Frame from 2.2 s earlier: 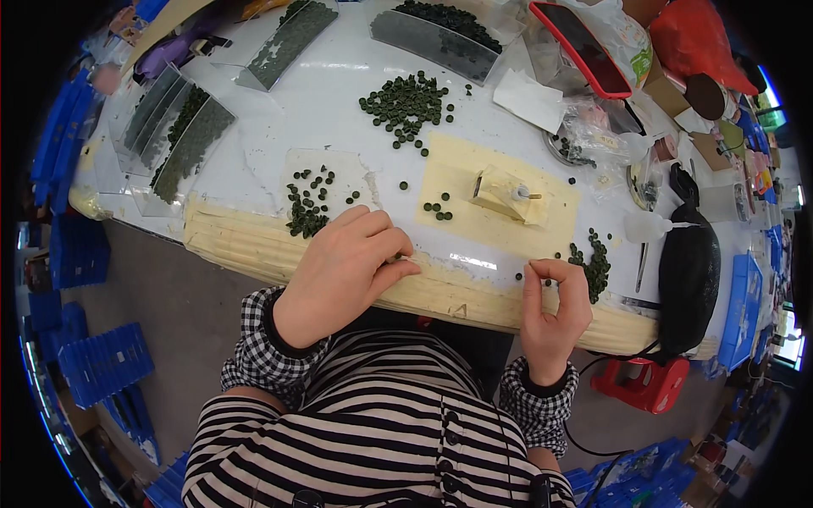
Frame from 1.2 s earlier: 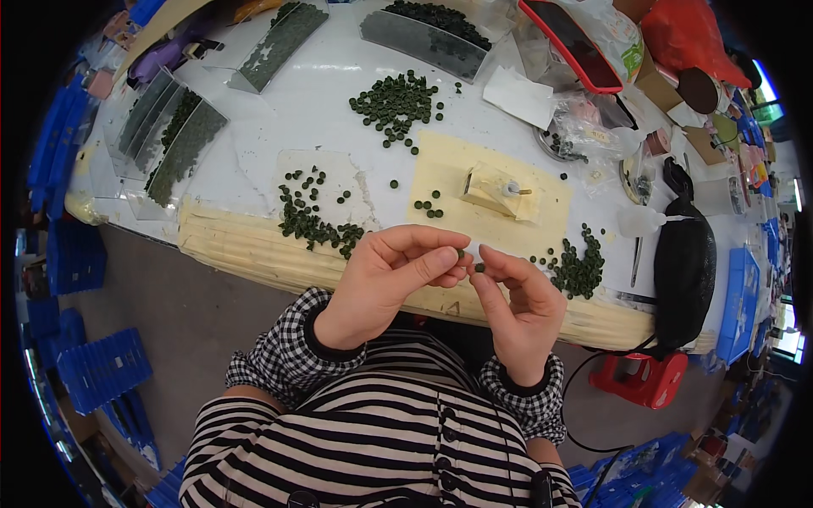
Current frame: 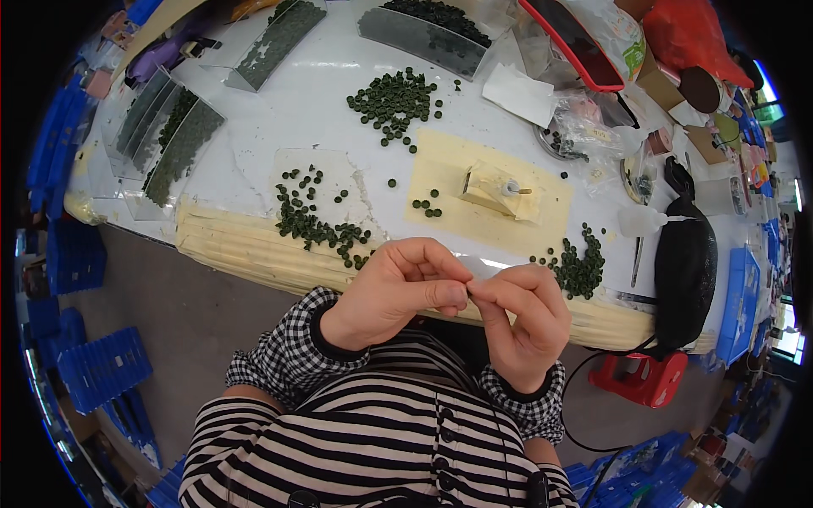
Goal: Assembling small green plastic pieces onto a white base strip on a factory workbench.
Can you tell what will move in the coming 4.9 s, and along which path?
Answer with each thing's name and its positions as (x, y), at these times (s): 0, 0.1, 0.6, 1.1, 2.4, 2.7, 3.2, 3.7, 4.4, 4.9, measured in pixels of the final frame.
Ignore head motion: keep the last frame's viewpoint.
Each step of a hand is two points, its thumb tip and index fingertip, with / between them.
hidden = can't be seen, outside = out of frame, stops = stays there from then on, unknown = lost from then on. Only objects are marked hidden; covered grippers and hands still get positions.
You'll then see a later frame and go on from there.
small green plastic cap: (465, 288) (469, 293) (466, 266) stops
right hand: (476, 291)/(477, 279) (479, 295)/(479, 284) (482, 280)/(484, 260) (475, 278)/(478, 262) (471, 290)/(475, 267) (467, 297)/(472, 273) (470, 298)/(476, 274) (469, 291)/(475, 268) stops

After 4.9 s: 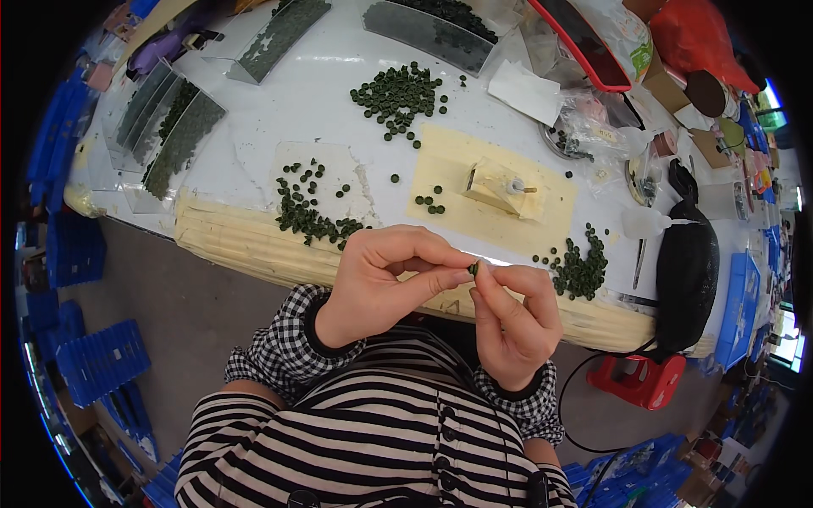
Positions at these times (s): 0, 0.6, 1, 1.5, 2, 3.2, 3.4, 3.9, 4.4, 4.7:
small green plastic cap: (471, 268) (472, 260) (461, 229) (468, 241) (468, 243) (465, 237) (464, 241) (467, 249) (468, 256) (468, 258)
small green plastic disc: (475, 268) (476, 261) (462, 229) (470, 241) (470, 243) (467, 237) (467, 241) (470, 249) (472, 256) (472, 258)
glue needle with wooden handle: (528, 190) (528, 190) (528, 190) (522, 242) (515, 242) (528, 191) stops
left hand: (454, 278)/(467, 262) (455, 269)/(468, 253) (442, 230)/(460, 219) (447, 239)/(468, 232) (449, 242)/(468, 233) (448, 248)/(460, 227) (449, 251)/(462, 231) (450, 255)/(465, 238) (452, 264)/(466, 241) (450, 262)/(465, 243)
right hand: (471, 290)/(477, 265) (474, 285)/(479, 258) (536, 203)/(545, 187) (535, 241)/(541, 227) (520, 240)/(525, 230) (472, 267)/(476, 237) (469, 270)/(476, 238) (471, 277)/(477, 246) (472, 282)/(480, 251) (470, 284)/(477, 253)

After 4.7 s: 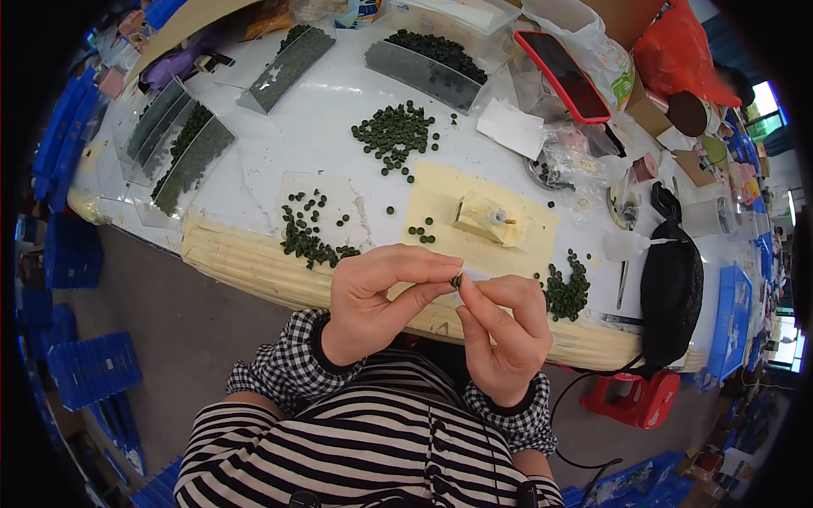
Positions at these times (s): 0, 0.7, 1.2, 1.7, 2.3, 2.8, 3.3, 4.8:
small green plastic cap: (455, 282) (459, 287) (459, 280) (423, 255) hidden hidden hidden hidden
small green plastic disc: (459, 282) (463, 287) (461, 280) (425, 255) hidden hidden hidden hidden
left hand: (439, 285)/(453, 268) (451, 293)/(461, 271) (453, 292)/(454, 268) (416, 262)/(419, 248) (372, 289)/(373, 270) (411, 280)/(416, 271) (434, 285)/(446, 268) (444, 287)/(460, 271)
right hand: (457, 305)/(462, 277) (462, 307)/(468, 281) (461, 302)/(468, 274) (506, 294)/(512, 288) (495, 296)/(503, 293) (488, 294)/(492, 284) (477, 296)/(476, 279) (476, 303)/(481, 286)

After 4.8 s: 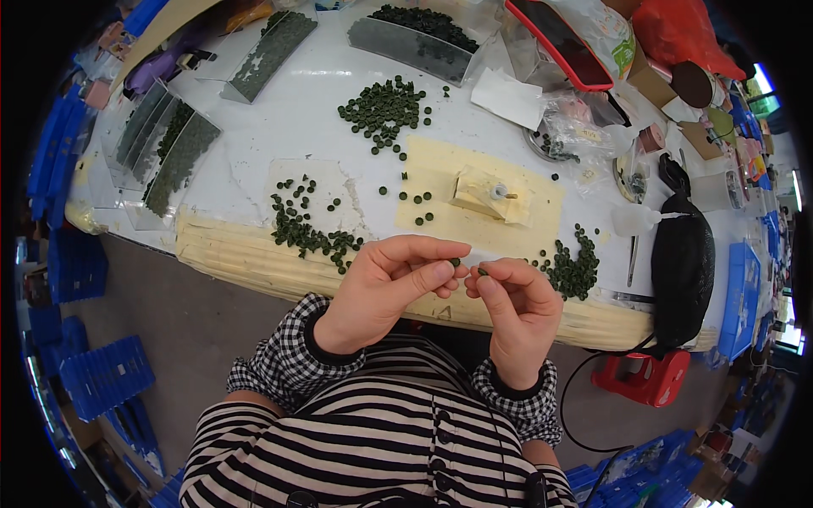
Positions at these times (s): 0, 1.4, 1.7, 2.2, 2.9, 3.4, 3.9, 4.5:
small green plastic cap: (455, 263) (461, 271) (461, 269) (460, 269) (463, 276) (465, 270) (471, 272) (464, 272)
small green plastic disc: (483, 271) (468, 269) (465, 269) (463, 269) (466, 276) (469, 270) (475, 273) (467, 272)
left hand: (443, 270)/(460, 251) (449, 286)/(456, 266) (447, 285)/(455, 265) (447, 282)/(455, 268) (447, 281)/(460, 267) (450, 281)/(464, 261) (457, 282)/(469, 264) (450, 282)/(459, 263)

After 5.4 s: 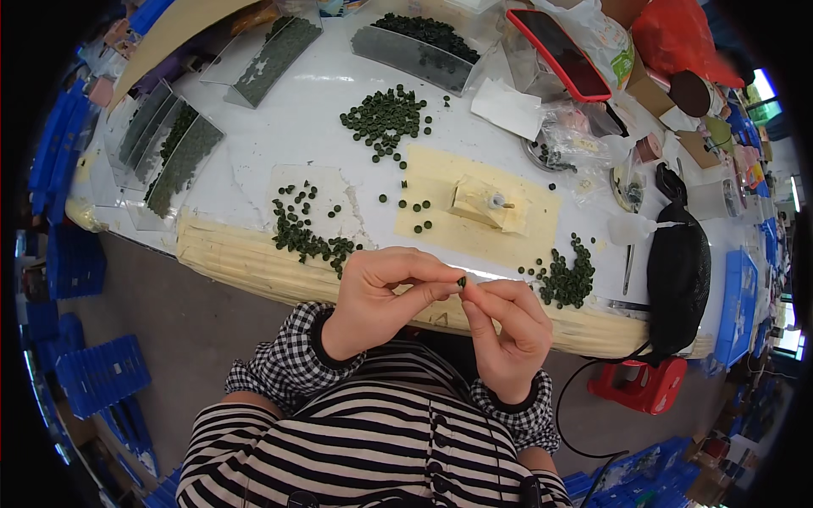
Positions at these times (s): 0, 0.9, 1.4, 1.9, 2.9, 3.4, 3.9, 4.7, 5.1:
small green plastic cap: (461, 281) (446, 256) (450, 258) (456, 267) (449, 257) (451, 265) (452, 268) (456, 273) (457, 275)
small green plastic disc: (464, 281) (448, 257) (451, 258) (458, 267) (451, 257) (455, 265) (455, 268) (460, 273) (459, 275)
glue needle with wooden handle: (507, 206) (507, 206) (518, 256) (497, 261) (501, 207) stops
left hand: (443, 287)/(457, 274) (433, 263)/(445, 248) (432, 259)/(452, 250) (436, 267)/(458, 257) (439, 269)/(445, 249) (434, 274)/(446, 256) (433, 275)/(450, 258) (445, 280)/(453, 258) (448, 279)/(451, 262)
right hand: (465, 304)/(467, 281) (521, 243)/(532, 220) (530, 253)/(537, 243) (511, 260)/(509, 251) (477, 265)/(481, 248) (458, 284)/(461, 264) unknown

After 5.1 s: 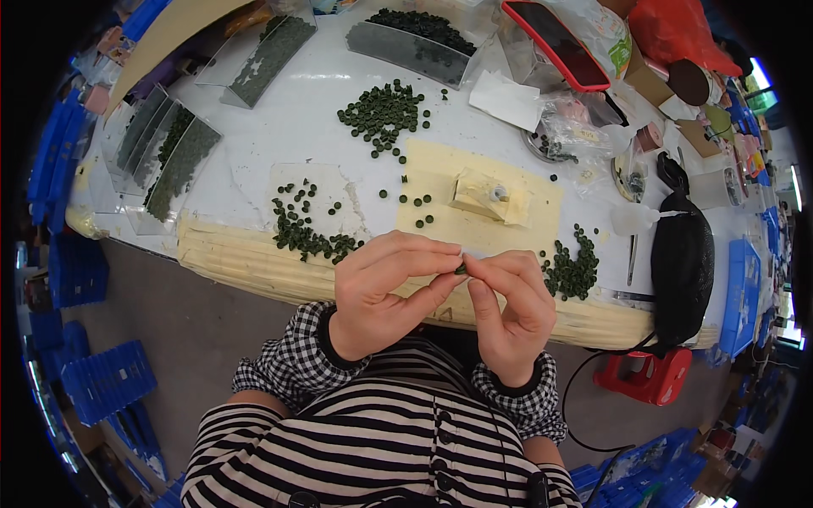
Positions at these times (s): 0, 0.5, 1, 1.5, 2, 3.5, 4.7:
small green plastic cap: (460, 269) (456, 271) (430, 230) stops
small green plastic disc: (462, 269) (459, 271) (430, 230) stops
left hand: (451, 274)/(454, 256) (449, 277)/(451, 259) (422, 241)/(421, 225) (423, 266)/(426, 254) (450, 281)/(454, 264) stops
right hand: (465, 281)/(469, 261) (466, 284)/(470, 262) (541, 266)/(545, 257) (502, 272)/(508, 269) (471, 282)/(479, 269) (470, 285)/(470, 266) (467, 297)/(470, 268)

